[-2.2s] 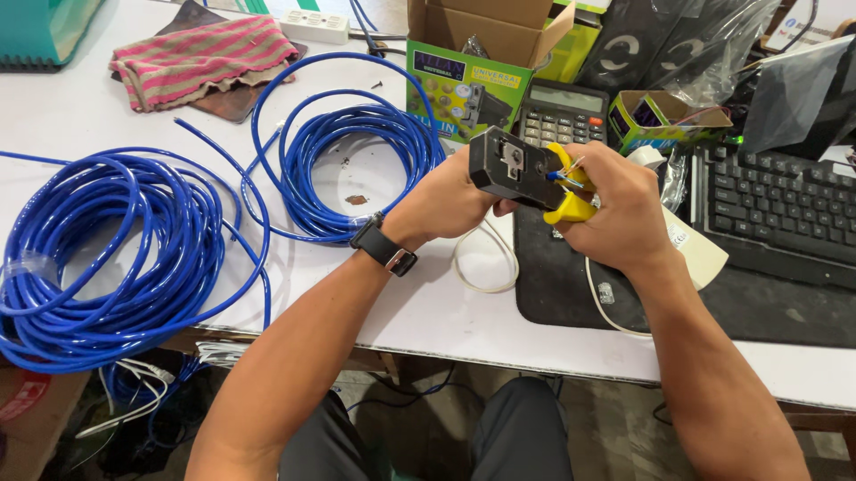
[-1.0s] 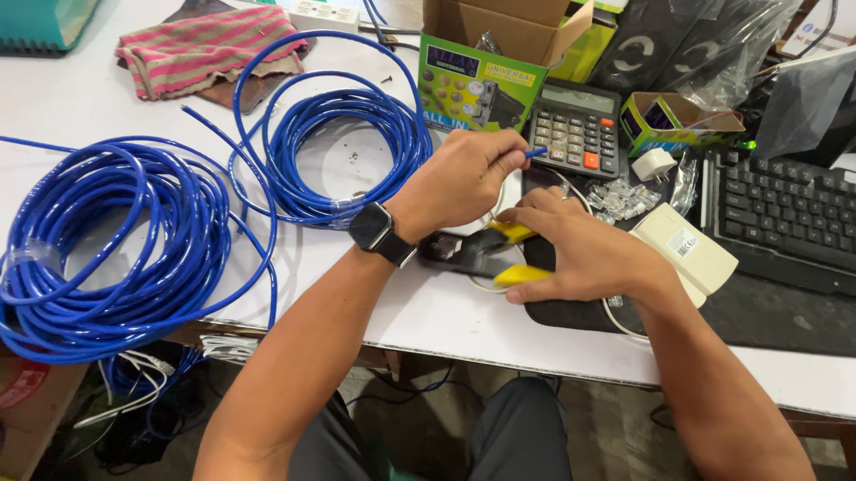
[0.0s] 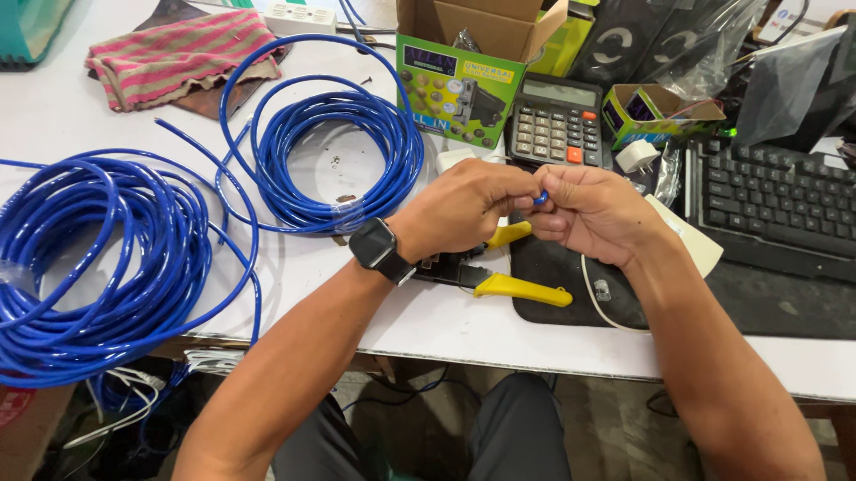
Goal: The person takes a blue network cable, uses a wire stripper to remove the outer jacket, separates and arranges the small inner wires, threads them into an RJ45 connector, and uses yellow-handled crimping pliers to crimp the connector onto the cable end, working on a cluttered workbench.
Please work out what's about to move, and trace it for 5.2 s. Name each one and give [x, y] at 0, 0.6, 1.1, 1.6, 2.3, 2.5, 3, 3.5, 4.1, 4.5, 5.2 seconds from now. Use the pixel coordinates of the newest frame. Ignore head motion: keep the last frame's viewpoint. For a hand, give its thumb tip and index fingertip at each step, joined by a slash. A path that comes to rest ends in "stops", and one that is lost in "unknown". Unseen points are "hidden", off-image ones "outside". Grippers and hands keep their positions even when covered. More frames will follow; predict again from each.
blue network cable: [539, 198] [519, 167] [526, 178] [516, 187] [536, 151] [536, 159] [539, 173] [520, 147] [530, 148] [528, 163] [524, 172]
left hand: [521, 203]/[529, 197] [511, 172]/[511, 170] [517, 182]/[519, 184] [545, 224]/[520, 201] [529, 160]/[531, 163] [528, 161]/[535, 161] [526, 178]/[531, 174] [509, 153]/[513, 151] [522, 154]/[528, 156] [523, 169]/[524, 172] [524, 177]/[520, 171]
right hand: [550, 172]/[538, 192] [541, 174]/[538, 164] [544, 179]/[541, 171] [539, 182]/[539, 199] [578, 141]/[555, 132] [569, 146]/[554, 136] [555, 153]/[540, 165] [543, 155]/[546, 146] [555, 151]/[541, 151] [538, 169]/[536, 160] [535, 164]/[542, 176]

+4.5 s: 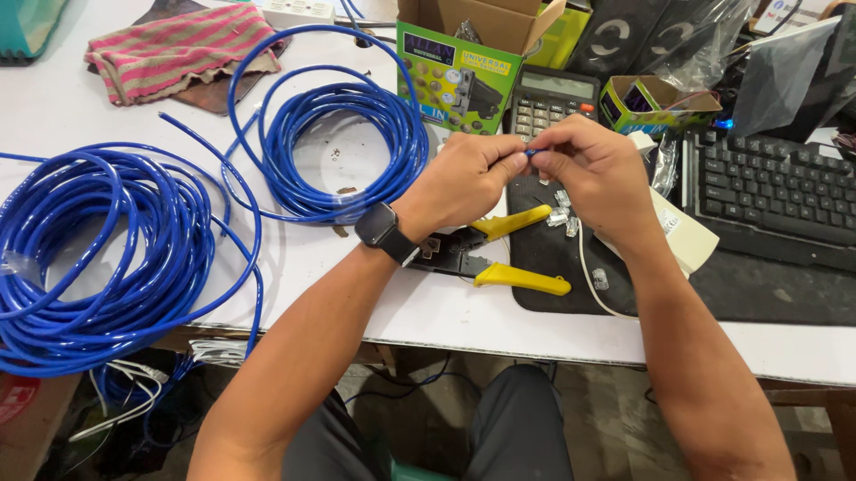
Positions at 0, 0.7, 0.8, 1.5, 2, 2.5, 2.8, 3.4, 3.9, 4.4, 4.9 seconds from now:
blue network cable: [527, 152] [523, 162] [520, 161] [476, 134] [503, 158] [501, 149] [501, 148] [503, 155] [498, 145] [499, 143] [506, 150]
short piece of blue cable jacket: hidden hidden hidden [565, 143] [545, 179] [541, 184] [541, 184] [541, 184] [541, 184] hidden hidden
left hand: [522, 158]/[523, 161] [523, 166]/[519, 161] [517, 165]/[512, 163] [499, 153]/[511, 119] [501, 167]/[547, 133] [499, 162]/[529, 130] [499, 160]/[527, 123] [501, 162]/[533, 114] [501, 153]/[500, 98] [499, 122]/[486, 122] [502, 139]/[486, 145]
right hand: [536, 159]/[535, 149] [534, 154]/[541, 166] [531, 157]/[538, 167] [559, 147]/[566, 161] [542, 189]/[554, 177] [553, 153]/[548, 135] [546, 156]/[542, 128] [524, 182]/[519, 154] [535, 167]/[537, 115] [522, 164]/[526, 154] [547, 144]/[536, 151]

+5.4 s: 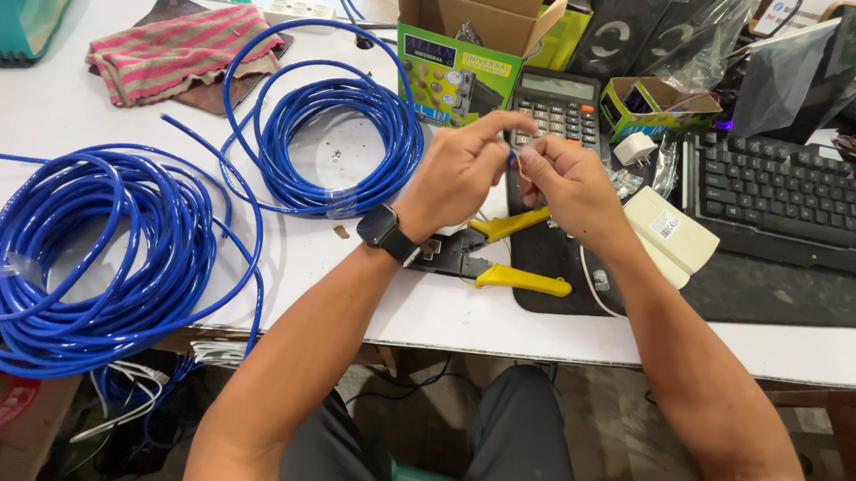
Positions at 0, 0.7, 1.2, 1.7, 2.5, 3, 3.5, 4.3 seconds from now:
yellow-handled crimping pliers: [481, 254] [485, 257] [540, 163] [537, 156] [508, 178] [505, 179] [504, 178] [510, 141]
blue network cable: [511, 156] [470, 128] [470, 140] [477, 173] [487, 179] [488, 176] [488, 172] [483, 158]
left hand: [500, 146]/[517, 139] [482, 131]/[483, 115] [491, 149]/[496, 141] [488, 157]/[490, 180] [494, 178]/[505, 165] [489, 183]/[500, 158] [485, 188]/[497, 169] [488, 158]/[484, 159]
right hand: [522, 162]/[521, 173] [519, 295]/[490, 217] [560, 232]/[542, 148] [532, 222]/[546, 126] [521, 229]/[528, 138] [521, 226]/[528, 139] [527, 217]/[529, 140] [525, 209]/[529, 139]

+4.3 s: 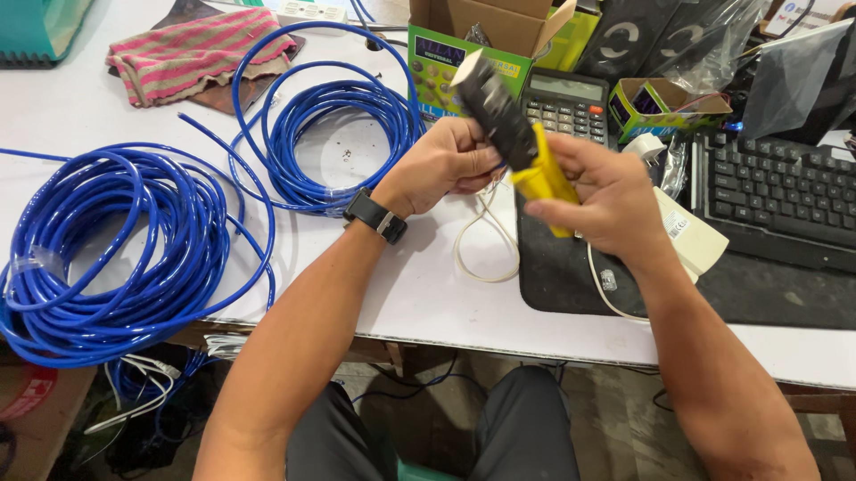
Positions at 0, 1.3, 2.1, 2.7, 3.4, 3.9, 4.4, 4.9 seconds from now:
yellow-handled crimping pliers: [519, 140] [469, 260] stops
blue network cable: [492, 158] [517, 147] [525, 169] [532, 196] [526, 156] [533, 178] [540, 192] [539, 184]
left hand: [497, 158]/[492, 159] [513, 157]/[527, 136] [517, 176]/[523, 146] [522, 198]/[524, 171] [519, 162]/[522, 138] [526, 181]/[534, 159] stops
right hand: [533, 208]/[538, 138] [554, 155]/[532, 174] [553, 178]/[548, 180] [564, 172]/[560, 178] [564, 157]/[570, 134] [568, 153]/[567, 135] [558, 165]/[564, 126] [560, 163]/[560, 130]

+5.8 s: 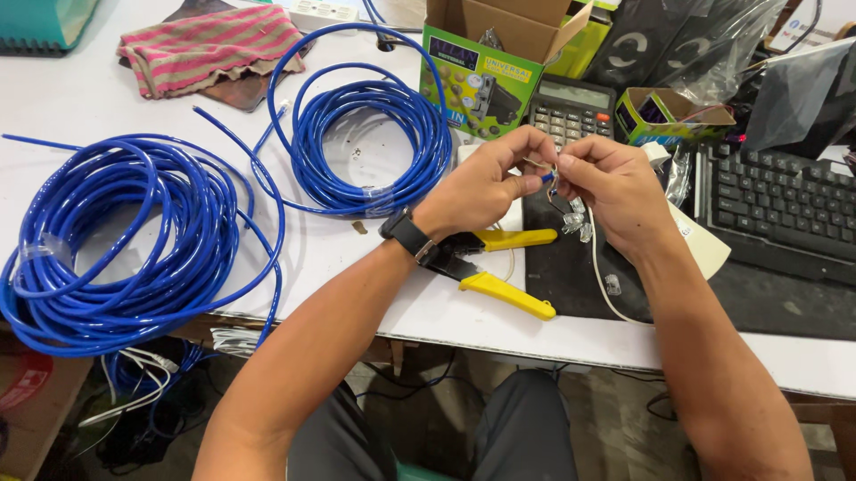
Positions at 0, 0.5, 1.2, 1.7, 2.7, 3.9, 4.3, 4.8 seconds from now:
blue network cable: [547, 178] [530, 147] [538, 171] [523, 138] [530, 150] [530, 146] [538, 170] [521, 136]
left hand: [539, 181]/[551, 160] [529, 156]/[547, 137] [532, 175]/[549, 151] [520, 145]/[530, 124] [525, 154]/[534, 133] [526, 151]/[531, 127] [535, 172]/[539, 154] [519, 143]/[528, 121]
right hand: [567, 158]/[560, 159] [563, 160]/[548, 166] [561, 171]/[568, 174] [569, 155]/[573, 133] [565, 166]/[556, 152] [573, 155]/[574, 138] [555, 153]/[549, 168] [546, 162]/[521, 166]

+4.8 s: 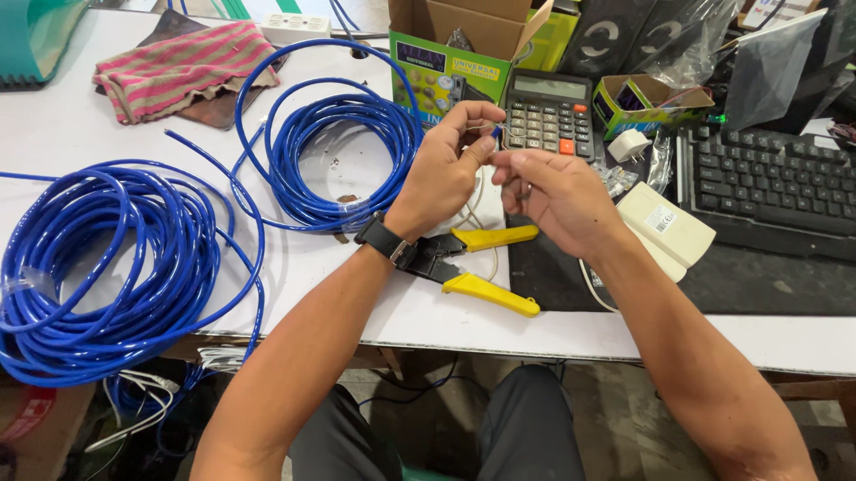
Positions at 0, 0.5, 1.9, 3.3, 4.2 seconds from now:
blue network cable: [496, 135] [513, 156] [513, 160] [514, 160] [511, 152]
left hand: [494, 141]/[502, 119] [504, 161]/[513, 143] [505, 166]/[514, 131] [508, 168]/[514, 136] [506, 160]/[510, 134]
right hand: [523, 159]/[499, 164] [543, 142]/[533, 157] [548, 152]/[536, 151] [560, 145]/[546, 150] [553, 148]/[538, 151]

